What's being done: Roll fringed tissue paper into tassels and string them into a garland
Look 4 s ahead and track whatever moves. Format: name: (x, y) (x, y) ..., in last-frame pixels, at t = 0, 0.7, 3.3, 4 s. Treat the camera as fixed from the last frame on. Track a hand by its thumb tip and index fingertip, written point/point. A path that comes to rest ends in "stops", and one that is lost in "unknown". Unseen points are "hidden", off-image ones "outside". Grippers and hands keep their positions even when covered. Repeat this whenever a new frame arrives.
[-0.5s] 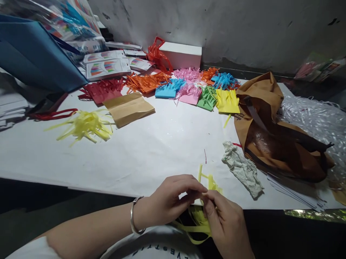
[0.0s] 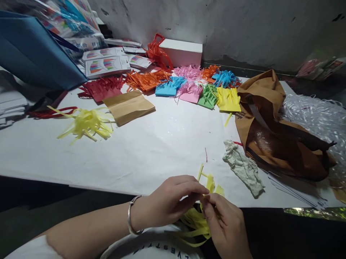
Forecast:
yellow tissue paper tassel: (200, 212) (199, 211) (93, 109) (93, 109)
green fringed tissue paper: (208, 97) (208, 97) (210, 84) (208, 91)
left hand: (196, 198)/(210, 196) (197, 199)/(211, 198) (214, 104)/(209, 105) (204, 114)/(208, 115)
right hand: (207, 204)/(202, 208) (208, 207)/(202, 209) (206, 139)/(201, 135) (216, 107)/(215, 113)

